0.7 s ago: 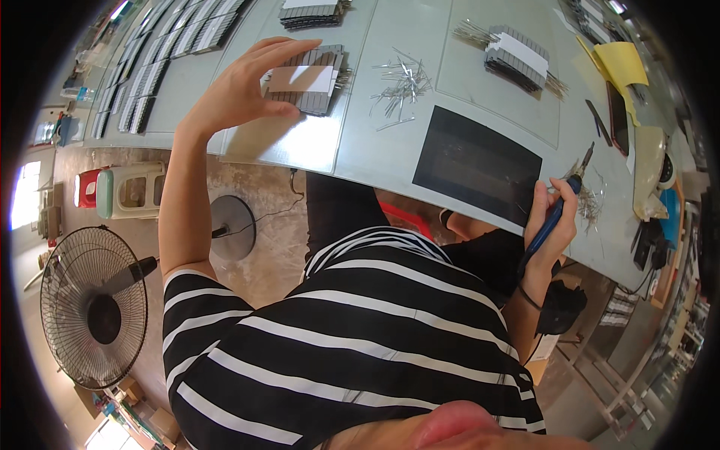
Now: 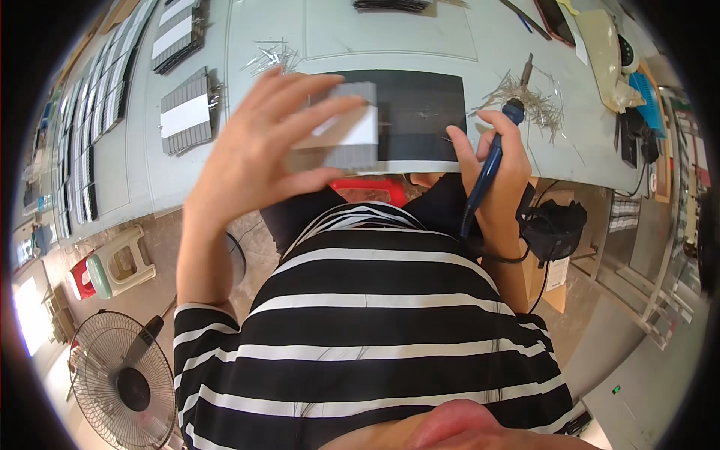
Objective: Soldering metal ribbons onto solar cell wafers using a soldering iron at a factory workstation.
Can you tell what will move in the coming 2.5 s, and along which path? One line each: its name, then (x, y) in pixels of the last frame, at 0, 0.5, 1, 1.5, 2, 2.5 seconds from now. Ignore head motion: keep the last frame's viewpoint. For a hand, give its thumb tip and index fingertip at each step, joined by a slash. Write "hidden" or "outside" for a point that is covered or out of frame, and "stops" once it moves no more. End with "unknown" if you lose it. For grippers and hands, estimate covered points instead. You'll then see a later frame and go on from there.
gray solar cell wafer with white strip: (335, 126) (376, 115) (376, 109) (372, 94) (379, 92) (385, 91)
blue soldering iron: (498, 146) (479, 124) (481, 120) (478, 101) (471, 79) (487, 99)
left hand: (324, 161)/(354, 97) (367, 149)/(399, 110) (418, 139)/(428, 114) (426, 123)/(422, 106) (414, 109)/(425, 91) (437, 116)/(438, 100)
right hand: (454, 132)/(480, 115) (438, 114)/(464, 94) (442, 111)/(466, 95) (452, 92)/(470, 74) (460, 84)/(463, 65) (449, 89)/(479, 76)

